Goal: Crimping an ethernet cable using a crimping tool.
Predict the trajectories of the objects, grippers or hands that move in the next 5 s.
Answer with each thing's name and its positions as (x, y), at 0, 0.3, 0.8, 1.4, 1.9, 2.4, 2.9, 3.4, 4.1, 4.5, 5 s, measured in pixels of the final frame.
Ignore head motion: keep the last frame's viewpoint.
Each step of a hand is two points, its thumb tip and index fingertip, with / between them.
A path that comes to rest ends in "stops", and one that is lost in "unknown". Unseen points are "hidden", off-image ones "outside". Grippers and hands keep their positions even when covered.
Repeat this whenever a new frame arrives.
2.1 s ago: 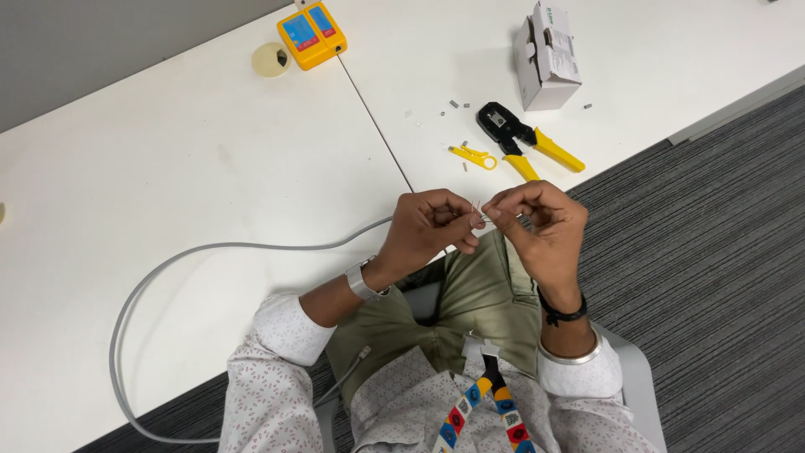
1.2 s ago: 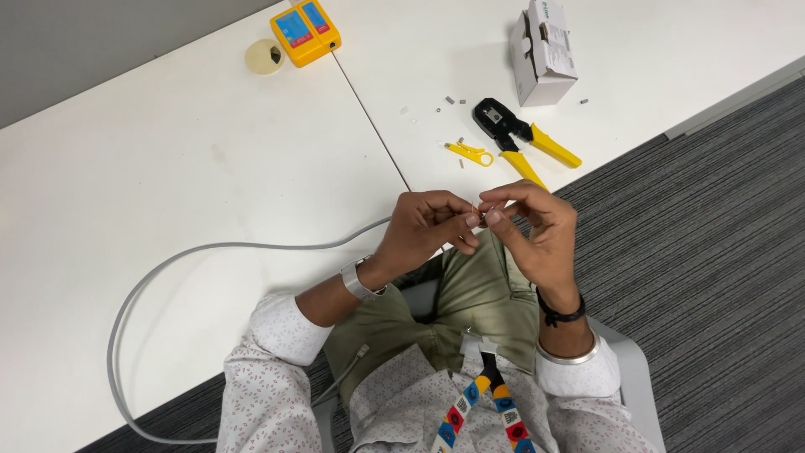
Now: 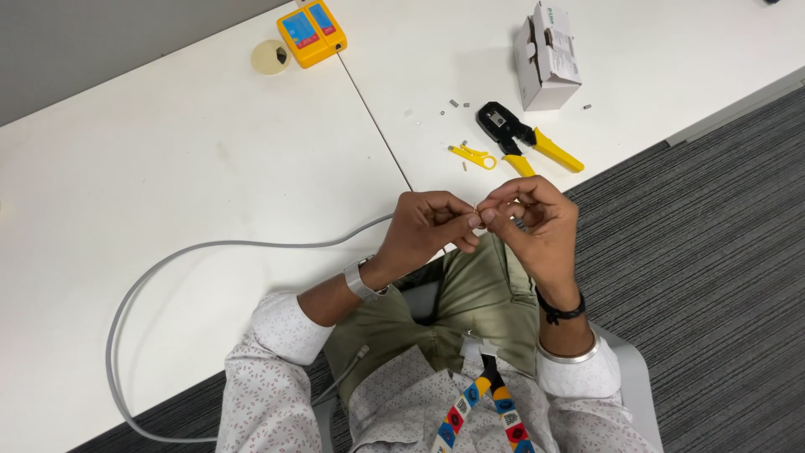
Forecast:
right hand: (488, 209)/(495, 194) (489, 211)/(501, 205) (513, 204)/(507, 196) (506, 215)/(505, 199) (503, 215)/(514, 198) (497, 219)/(508, 199) (497, 218)/(504, 200) (491, 220)/(500, 213) (506, 215)/(503, 212) (491, 227)/(494, 217) (496, 220)/(496, 210)

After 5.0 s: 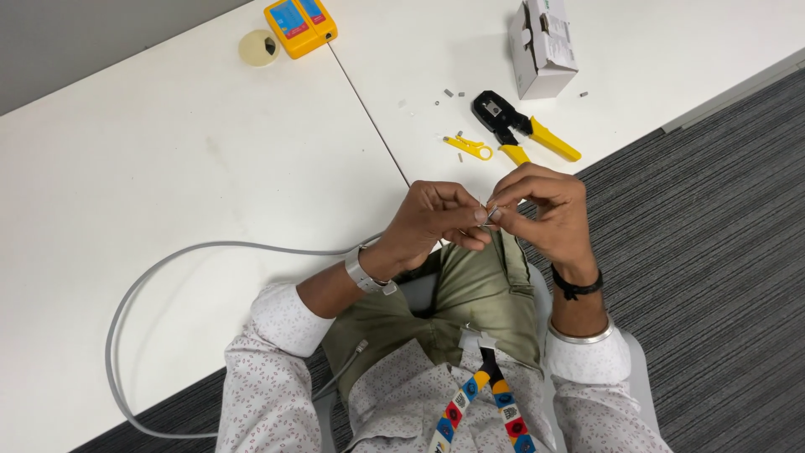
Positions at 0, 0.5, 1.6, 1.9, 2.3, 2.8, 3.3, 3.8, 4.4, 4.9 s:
gray ethernet cable: (159, 264) (157, 263) (163, 258) (164, 257) (169, 257) (174, 251) (168, 257) (159, 261) stops
right hand: (494, 212)/(494, 202) (491, 213)/(498, 200) (498, 203)/(498, 203) (497, 203)/(496, 202) (500, 205)/(498, 209) (497, 198)/(496, 192) (493, 201)/(496, 202) (490, 194)/(489, 198) (490, 198)/(496, 201) (491, 203)/(492, 201)

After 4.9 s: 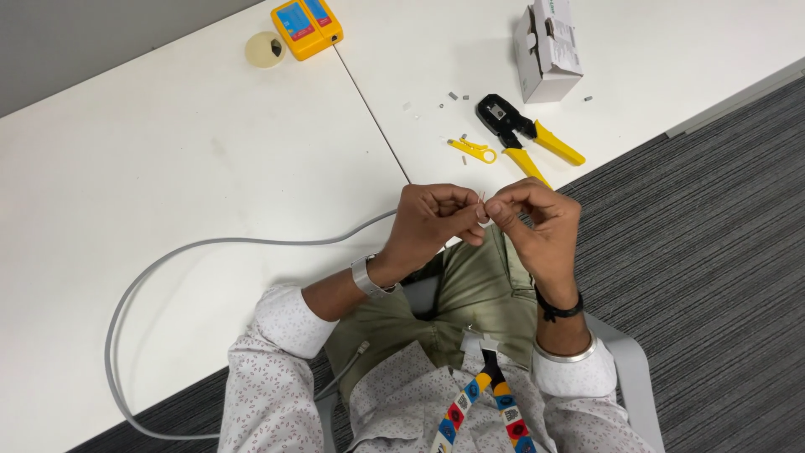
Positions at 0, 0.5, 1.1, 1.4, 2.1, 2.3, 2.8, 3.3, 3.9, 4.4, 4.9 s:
right hand: (491, 204)/(493, 202) (497, 203)/(496, 200) (495, 202)/(492, 200) (498, 203)/(496, 199) (499, 214)/(505, 207) (500, 216)/(506, 213) (494, 198)/(499, 192) (500, 201)/(502, 191) (499, 207)/(506, 201) stops

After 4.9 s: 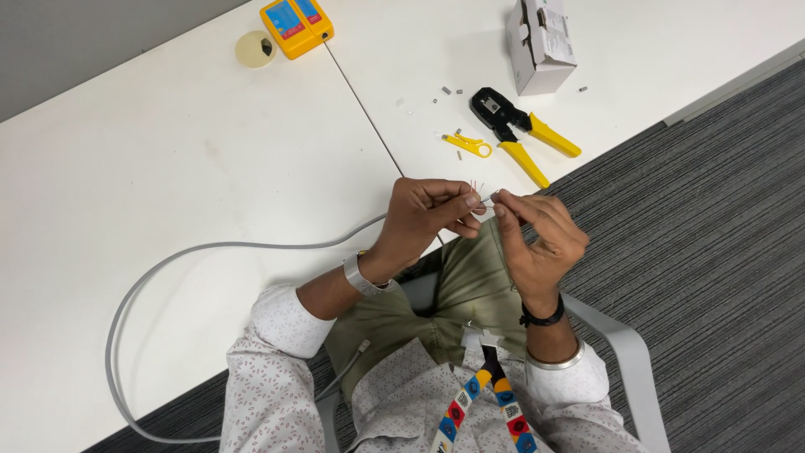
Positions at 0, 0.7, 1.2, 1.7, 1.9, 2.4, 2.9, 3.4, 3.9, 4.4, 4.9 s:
left hand: (471, 198)/(480, 194) (474, 203)/(483, 200) (475, 203)/(483, 201) (472, 204)/(481, 204) (472, 204)/(481, 203) (476, 209)/(483, 207) (477, 212)/(484, 211) (476, 211)/(484, 211) (474, 210)/(482, 212) (475, 210)/(483, 210) (472, 204)/(480, 202)
right hand: (497, 204)/(503, 192) (491, 204)/(498, 204) (490, 192)/(493, 187) (503, 192)/(497, 184) (499, 199)/(500, 180) (497, 203)/(498, 187) (492, 188)/(493, 200) (486, 198)/(491, 196) (487, 195)/(492, 197) (490, 199)/(491, 201) (504, 191)/(496, 182)

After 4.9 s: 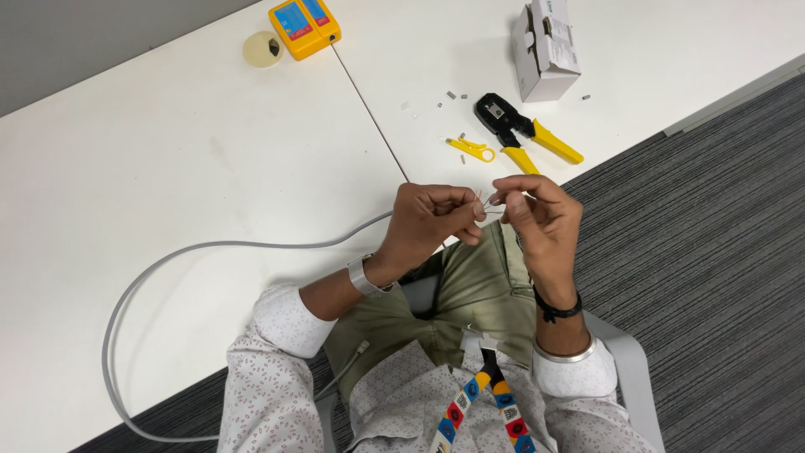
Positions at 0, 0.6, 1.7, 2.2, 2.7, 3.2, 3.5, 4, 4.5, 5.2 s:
gray ethernet cable: (157, 263) (160, 262) (159, 262) (159, 264) (158, 263) (159, 262) (161, 261) (160, 264) (164, 266) (194, 255)
black and yellow crimping tool: (514, 128) (514, 128) (514, 128) (514, 128) (514, 128) (514, 128) (514, 128) (514, 128) (526, 137) (534, 239)
left hand: (475, 207)/(483, 205) (475, 205)/(482, 204) (477, 209)/(486, 209) (479, 212)/(489, 207) (477, 212)/(486, 209) (479, 209)/(487, 210) (480, 215)/(487, 214) (477, 216)/(484, 216) (477, 217)/(483, 214) (486, 268)/(482, 236)
right hand: (509, 194)/(500, 185) (499, 211)/(507, 196) (492, 207)/(501, 197) (492, 204)/(496, 204) (494, 201)/(495, 201) (494, 202)/(493, 202) (502, 198)/(502, 190) (539, 152)/(544, 142) (546, 168)/(560, 152) (543, 234)/(563, 208)

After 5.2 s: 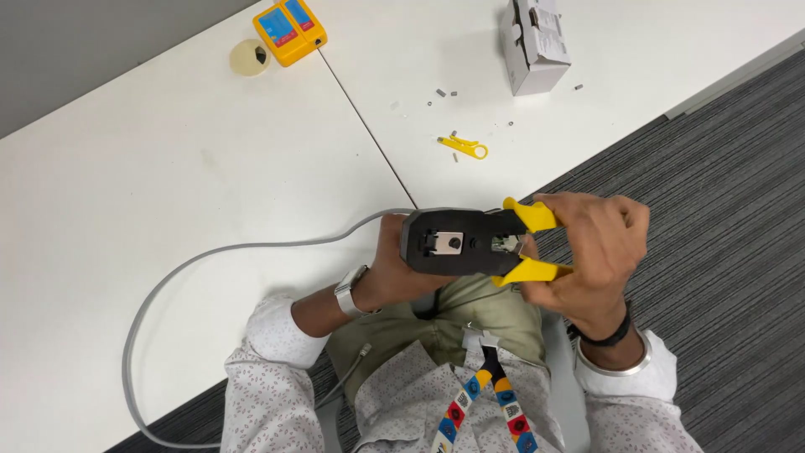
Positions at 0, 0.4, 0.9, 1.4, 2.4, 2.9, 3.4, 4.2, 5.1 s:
gray ethernet cable: (174, 271) (183, 264) (184, 265) (183, 265) (187, 265) (187, 265) (184, 262) (155, 269) (153, 273)
black and yellow crimping tool: (503, 243) (496, 262) (491, 266) (493, 266) (493, 270) (495, 268) (609, 195) (519, 113) (513, 112)
left hand: (470, 268)/(466, 236) (461, 281)/(471, 235) (464, 289)/(479, 241) (466, 288)/(483, 241) (469, 292)/(483, 243) (467, 292)/(484, 242) (475, 250)/(479, 241) (456, 204)/(464, 204) (457, 205)/(466, 203)
right hand: (524, 233)/(542, 205) (524, 246)/(544, 225) (513, 251)/(541, 231) (515, 251)/(542, 234) (507, 255)/(539, 234) (491, 274)/(542, 238) (556, 229)/(563, 209) (511, 140)/(551, 129) (480, 209)/(482, 204)

